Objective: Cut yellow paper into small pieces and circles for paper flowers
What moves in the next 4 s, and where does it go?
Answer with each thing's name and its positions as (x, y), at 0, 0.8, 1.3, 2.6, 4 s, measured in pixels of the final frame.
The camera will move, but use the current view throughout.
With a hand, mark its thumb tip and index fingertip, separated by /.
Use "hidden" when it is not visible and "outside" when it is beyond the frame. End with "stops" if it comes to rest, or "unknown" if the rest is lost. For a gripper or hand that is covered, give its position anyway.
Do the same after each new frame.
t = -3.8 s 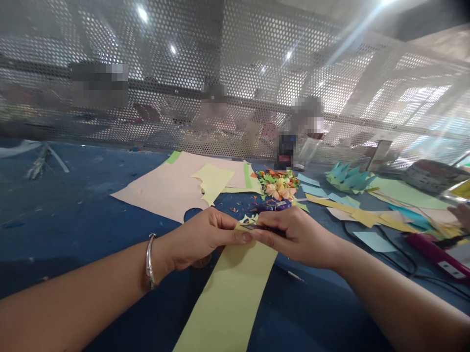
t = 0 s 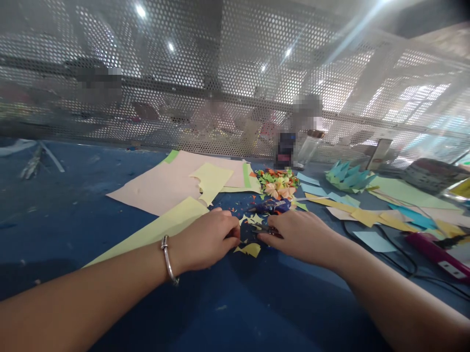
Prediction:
small dark scissors: (267, 232) (268, 232) hidden (269, 241) (269, 241)
thin yellow paper strip: (239, 228) (239, 208) (241, 207) (247, 222) (251, 223)
left hand: (238, 238)/(237, 244) (246, 214)/(241, 206) (246, 215)/(243, 212) (253, 227)/(249, 237) (253, 235)/(254, 247)
right hand: (262, 232)/(278, 239) (261, 234)/(277, 234) (252, 231)/(244, 228) (252, 219)/(254, 221) (255, 218)/(258, 212)

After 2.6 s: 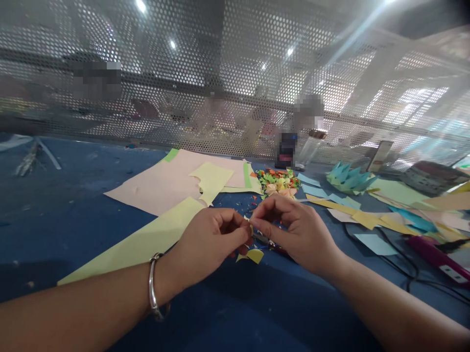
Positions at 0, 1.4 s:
left hand: (256, 230)/(251, 240) (256, 238)/(256, 251)
right hand: (255, 221)/(257, 224) (259, 220)/(262, 214)

